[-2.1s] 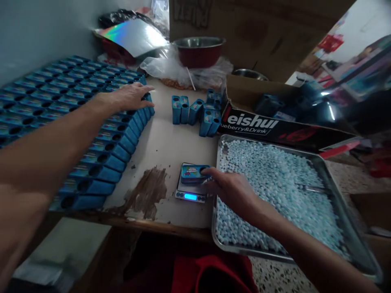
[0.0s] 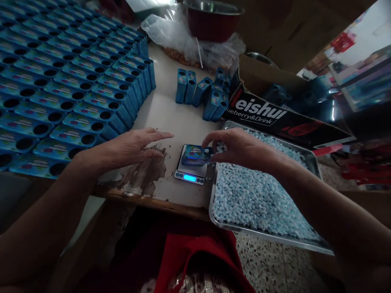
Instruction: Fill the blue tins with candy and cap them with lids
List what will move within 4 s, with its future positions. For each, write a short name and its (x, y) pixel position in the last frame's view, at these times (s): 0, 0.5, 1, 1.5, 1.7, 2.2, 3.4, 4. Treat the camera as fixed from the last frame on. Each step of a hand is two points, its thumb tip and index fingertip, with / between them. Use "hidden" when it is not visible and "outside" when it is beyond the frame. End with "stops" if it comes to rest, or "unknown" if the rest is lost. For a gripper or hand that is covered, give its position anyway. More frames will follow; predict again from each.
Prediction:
blue candy tin: (197, 155) (197, 155) (197, 155) (197, 155) (197, 155) (197, 155) (153, 59) (162, 59)
blue candy tin: (181, 85) (181, 85) (181, 85) (181, 85) (181, 85) (181, 85) hidden (193, 147)
handful of pale blue candies: (218, 147) (224, 151) (231, 155) (242, 146) (242, 152) hidden hidden hidden
left hand: (163, 153)/(173, 136) (165, 156)/(172, 142) (176, 160)/(181, 141) (215, 153)/(212, 142) (220, 154)/(218, 147) (204, 139)/(197, 133) (161, 64)/(160, 54) (205, 161)/(195, 147)

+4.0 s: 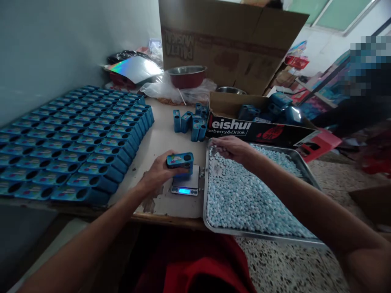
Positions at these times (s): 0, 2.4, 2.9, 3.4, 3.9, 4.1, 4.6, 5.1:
blue candy tin: (180, 164) (184, 171) stops
handful of pale blue candies: hidden hidden (224, 165) (194, 161) (195, 161) (194, 160) (228, 170) (209, 163)
left hand: (187, 171)/(180, 163) (167, 149)/(162, 139) (157, 172)/(154, 164) (162, 175)/(160, 168) (157, 175)/(155, 164) (158, 175)/(155, 165) (184, 169)/(183, 166) (169, 164)/(168, 162)

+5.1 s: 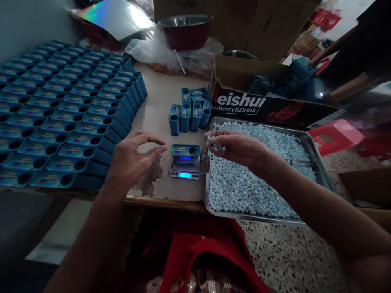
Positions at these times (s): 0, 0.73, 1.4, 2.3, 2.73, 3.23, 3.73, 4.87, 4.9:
blue candy tin: (185, 154) (185, 154) (185, 154) (185, 154) (185, 154) (185, 154) (133, 55) (139, 70) (139, 69)
blue candy tin: (175, 120) (175, 120) (175, 120) (175, 120) (175, 120) (175, 120) (175, 120) (187, 147) (187, 149)
handful of pale blue candies: (216, 146) (200, 138) hidden hidden hidden hidden hidden hidden hidden
left hand: (166, 147)/(165, 144) (152, 157)/(151, 148) (163, 158)/(162, 146) (203, 152)/(200, 148) (201, 152)/(200, 150) (218, 158)/(222, 141) (146, 58)/(137, 41) (152, 72)/(145, 61) (153, 73)/(146, 60)
right hand: (209, 141)/(206, 136) (192, 146)/(194, 145) (191, 152)/(183, 146) (225, 155)/(222, 157) (222, 152)/(217, 151) (233, 144)/(230, 142) (207, 134)/(204, 129) (193, 147)/(198, 151) (195, 151)/(200, 154)

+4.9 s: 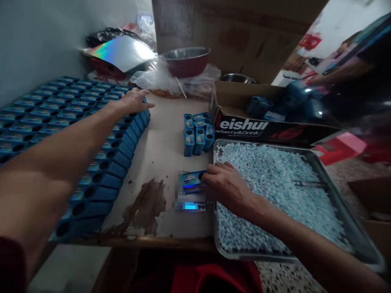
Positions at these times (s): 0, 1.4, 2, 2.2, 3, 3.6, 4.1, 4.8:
handful of pale blue candies: hidden (252, 195) (210, 179) (207, 177) (266, 170) (229, 179) hidden hidden
left hand: (157, 103)/(150, 91) (169, 190)/(173, 171) (166, 190)/(169, 173) (165, 190)/(169, 174) (170, 188)/(171, 175) (176, 192)/(175, 171) (178, 198)/(179, 174) (174, 194)/(176, 173)
right hand: (201, 184)/(207, 187) (247, 194)/(248, 193) (207, 183)/(205, 187) (205, 184)/(199, 184) (265, 163)/(270, 156) (224, 171)/(223, 173) (199, 181)/(203, 180) (206, 179)/(203, 179)

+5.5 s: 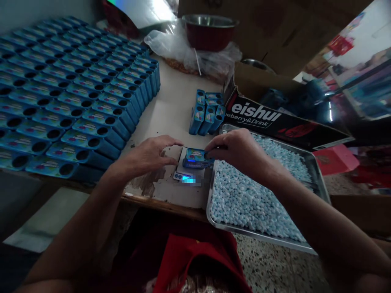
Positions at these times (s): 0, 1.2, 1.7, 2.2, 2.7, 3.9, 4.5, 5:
blue candy tin: (197, 159) (167, 45) (165, 50) hidden hidden hidden hidden hidden
blue candy tin: (197, 120) (198, 116) (194, 123) (202, 155) (202, 155) (196, 159) stops
handful of pale blue candies: hidden hidden hidden hidden (223, 165) (232, 161) (207, 155) (242, 156)
left hand: (180, 161)/(184, 144) (165, 56)/(170, 53) unknown
right hand: (210, 153)/(205, 154) (209, 114)/(204, 117) (198, 131)/(201, 129) (215, 167)/(217, 158) (220, 169)/(219, 163) (228, 163)/(225, 160) (209, 159)/(197, 158) (241, 151)/(240, 148)

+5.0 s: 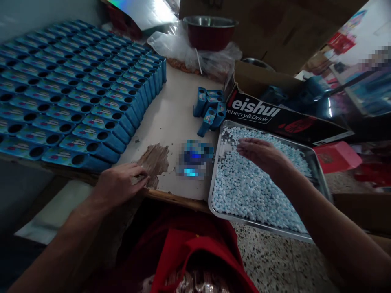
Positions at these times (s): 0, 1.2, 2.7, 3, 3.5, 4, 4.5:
blue candy tin: (199, 152) (199, 152) (157, 138) (151, 83) (167, 50) (160, 52) hidden
blue candy tin: (206, 122) (206, 122) (201, 143) (197, 154) stops
left hand: (148, 176)/(146, 177) (201, 142)/(201, 139) (167, 144)/(166, 127) (155, 83)/(155, 63) (167, 45)/(171, 41) (169, 55)/(162, 48) (144, 144)/(154, 123)
right hand: (240, 143)/(240, 142) (217, 145)/(215, 144) (204, 142)/(212, 143) (208, 155)/(212, 149) unknown

